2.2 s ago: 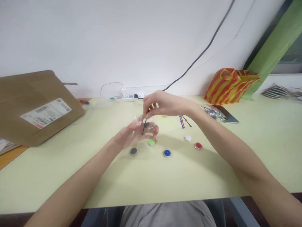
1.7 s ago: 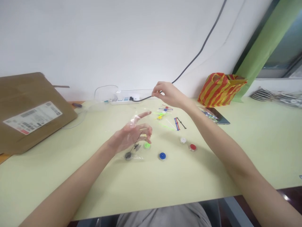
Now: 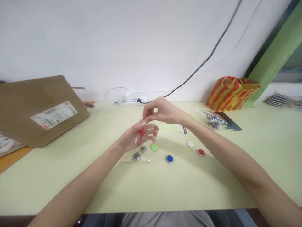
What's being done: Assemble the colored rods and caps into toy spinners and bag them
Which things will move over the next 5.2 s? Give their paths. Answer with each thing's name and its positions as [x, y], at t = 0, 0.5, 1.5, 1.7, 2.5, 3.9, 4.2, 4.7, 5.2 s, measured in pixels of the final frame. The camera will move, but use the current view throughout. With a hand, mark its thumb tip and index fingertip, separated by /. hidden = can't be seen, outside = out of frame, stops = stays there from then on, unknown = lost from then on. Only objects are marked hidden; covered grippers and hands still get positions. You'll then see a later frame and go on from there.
clear plastic bag: [139, 141] [138, 142] [144, 125] [145, 126] [146, 136] [147, 133] stops
black toy spinner: [143, 149] [141, 150] [149, 132] [149, 134] [151, 141] [151, 141] [151, 140] stops
red toy spinner: [142, 132] [137, 143] [145, 131] [145, 132] [144, 144] stops
blue toy spinner: hidden hidden [172, 112] [173, 105] [146, 128] [149, 136] [148, 136] stops
white toy spinner: [169, 114] [169, 114] [169, 114] [169, 114] hidden [168, 92] [150, 116] [148, 128] [148, 128]
left hand: [147, 123]/[154, 125] [144, 121]/[153, 124] [150, 126]/[156, 113] [151, 127]/[157, 114] [155, 135]/[161, 126] [155, 132]/[162, 119] [153, 132]/[161, 119] [152, 131]/[159, 116] [152, 132]/[159, 116]
right hand: [145, 122]/[147, 123] [145, 123]/[146, 127] [177, 114]/[177, 114] [177, 105]/[177, 106] [150, 122]/[148, 122] [173, 89]/[173, 91] [154, 113]/[155, 114] [149, 106]/[148, 108] [172, 117]/[171, 117]

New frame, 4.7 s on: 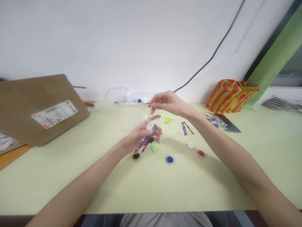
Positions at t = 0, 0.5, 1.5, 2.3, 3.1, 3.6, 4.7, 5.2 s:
clear plastic bag: [147, 135] [148, 134] [150, 138] [149, 133] [148, 138] [148, 141] [150, 125] [149, 128]
black toy spinner: [151, 140] [151, 139] [153, 142] [153, 141] hidden hidden [157, 133] [156, 134]
red toy spinner: [146, 144] [143, 144] [145, 148] [145, 146] [146, 148] [149, 150] [151, 135] [151, 137]
blue toy spinner: [148, 137] [147, 137] [150, 140] [150, 137] [149, 142] [151, 144] [152, 130] [151, 132]
white toy spinner: [149, 129] [149, 129] [151, 131] [152, 129] [152, 134] [153, 135] hidden hidden
green toy spinner: [168, 119] [168, 118] [147, 125] [144, 137] [144, 139] [143, 145] [145, 133] [143, 134]
yellow toy spinner: [167, 121] [167, 121] [167, 121] [167, 121] [148, 123] [146, 130] [144, 128] [142, 131]
left hand: [154, 131]/[160, 117] [153, 132]/[160, 116] [155, 136]/[161, 133] [153, 128]/[160, 117] [152, 127]/[163, 124] [154, 130]/[161, 133] [155, 124]/[160, 122] [155, 123]/[160, 123]
right hand: [151, 106]/[149, 108] [173, 118]/[171, 118] [153, 118]/[148, 120] [173, 119]/[172, 119] [154, 112]/[155, 113] [151, 121]/[151, 123] [156, 98]/[156, 104] [156, 101]/[152, 93]

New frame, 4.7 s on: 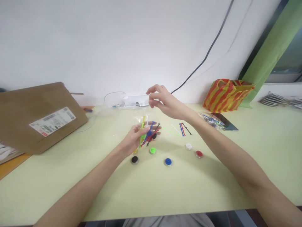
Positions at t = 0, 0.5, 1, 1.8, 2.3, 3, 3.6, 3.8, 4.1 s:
clear plastic bag: [147, 129] [146, 131] [163, 148] [164, 153] [168, 154] [164, 151] stops
black toy spinner: [154, 136] [153, 137] [164, 159] [167, 166] [172, 165] [169, 163] stops
red toy spinner: [149, 138] [148, 140] [158, 158] [166, 163] [171, 163] [167, 161] [166, 163] [165, 163] [164, 162]
blue toy spinner: [150, 133] [148, 135] [161, 153] [164, 160] [169, 161] [165, 159] stops
white toy spinner: hidden hidden [166, 140] [168, 148] hidden hidden hidden hidden hidden
green toy spinner: [143, 137] [140, 137] [145, 143] [157, 154] [161, 157] [159, 154] [159, 151] [159, 150] [157, 149]
yellow toy spinner: [142, 131] [139, 135] [157, 142] [160, 149] [163, 151] [161, 149] [161, 147] [161, 150] [159, 150]
left hand: [152, 127]/[157, 125] [151, 126]/[157, 126] [170, 145]/[173, 141] [162, 134]/[168, 133] [163, 135]/[171, 136] [155, 131]/[168, 133] [163, 133]/[169, 132] [160, 130]/[170, 133] [158, 129]/[167, 132]
right hand: [151, 101]/[152, 108] [151, 104]/[148, 97] [172, 126]/[168, 125] [178, 136]/[168, 134] [179, 137]/[169, 137] [174, 139]/[171, 141] [173, 135]/[172, 131] [168, 137]/[174, 142] [169, 135]/[175, 143]

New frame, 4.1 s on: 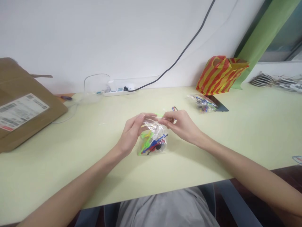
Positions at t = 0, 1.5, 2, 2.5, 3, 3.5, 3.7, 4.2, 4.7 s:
clear plastic bag: [153, 138] [199, 92] [206, 92] [218, 88] [199, 101] [201, 102] stops
green toy spinner: [146, 136] [192, 95] [201, 91] hidden hidden hidden hidden hidden hidden
left hand: [146, 115]/[157, 117] [146, 115]/[154, 124] [148, 117]/[155, 127] [150, 118]/[155, 129] [153, 120]/[157, 132] [154, 121]/[157, 133] [153, 121]/[157, 133] [143, 117]/[147, 129] [133, 114]/[137, 108]
right hand: [158, 120]/[166, 128] [208, 80]/[207, 86] [207, 83]/[209, 86] [218, 75]/[216, 77] [183, 94]/[186, 93] unknown

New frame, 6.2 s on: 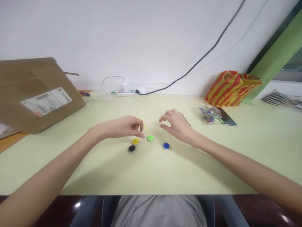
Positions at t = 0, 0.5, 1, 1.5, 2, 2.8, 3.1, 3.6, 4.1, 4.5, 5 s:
yellow round cap: [135, 142] [137, 139] [137, 131] [137, 127] [152, 113] [159, 126] [160, 129] stops
yellow rod: [145, 127] [143, 122] [146, 119] [149, 116] [164, 116] [155, 132] [155, 132] [161, 131] stops
left hand: [144, 136]/[140, 136] [137, 141]/[134, 143] [138, 133]/[136, 134] [138, 128]/[140, 129] [157, 117]/[152, 113] [165, 131]/[162, 124] [163, 132]/[163, 126] [166, 135]/[167, 127] stops
right hand: [161, 125]/[160, 124] [143, 123]/[144, 121] [149, 118]/[148, 119] [153, 116]/[151, 117] [161, 119]/[165, 117] [162, 132]/[161, 132] [162, 132]/[162, 133] [163, 131]/[164, 119] [165, 134]/[160, 125] stops

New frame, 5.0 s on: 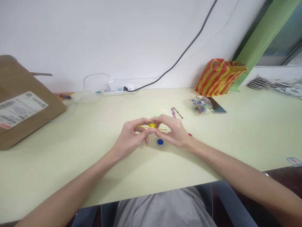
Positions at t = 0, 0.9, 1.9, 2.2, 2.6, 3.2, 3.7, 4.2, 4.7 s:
yellow round cap: [152, 125] [131, 118] [134, 119] [136, 120] [136, 120] [136, 120] [136, 120] [136, 120] hidden
yellow rod: [152, 128] [131, 117] hidden hidden hidden hidden hidden hidden hidden
green round cap: [143, 137] [143, 137] [143, 137] [143, 137] [153, 128] stops
left hand: [157, 130]/[157, 125] [138, 117]/[135, 120] [136, 118]/[131, 123] [133, 116]/[134, 117] [151, 129]/[155, 128] [150, 132]/[155, 132] [151, 134]/[159, 133] [150, 134]/[159, 134] [146, 128]/[155, 128]
right hand: [154, 130]/[150, 122] [159, 123]/[150, 116] [162, 118]/[158, 118] [163, 118]/[163, 122] [160, 123]/[157, 124] [158, 122]/[156, 121] [158, 126]/[156, 127] [159, 126]/[159, 129] [159, 126]/[156, 129]

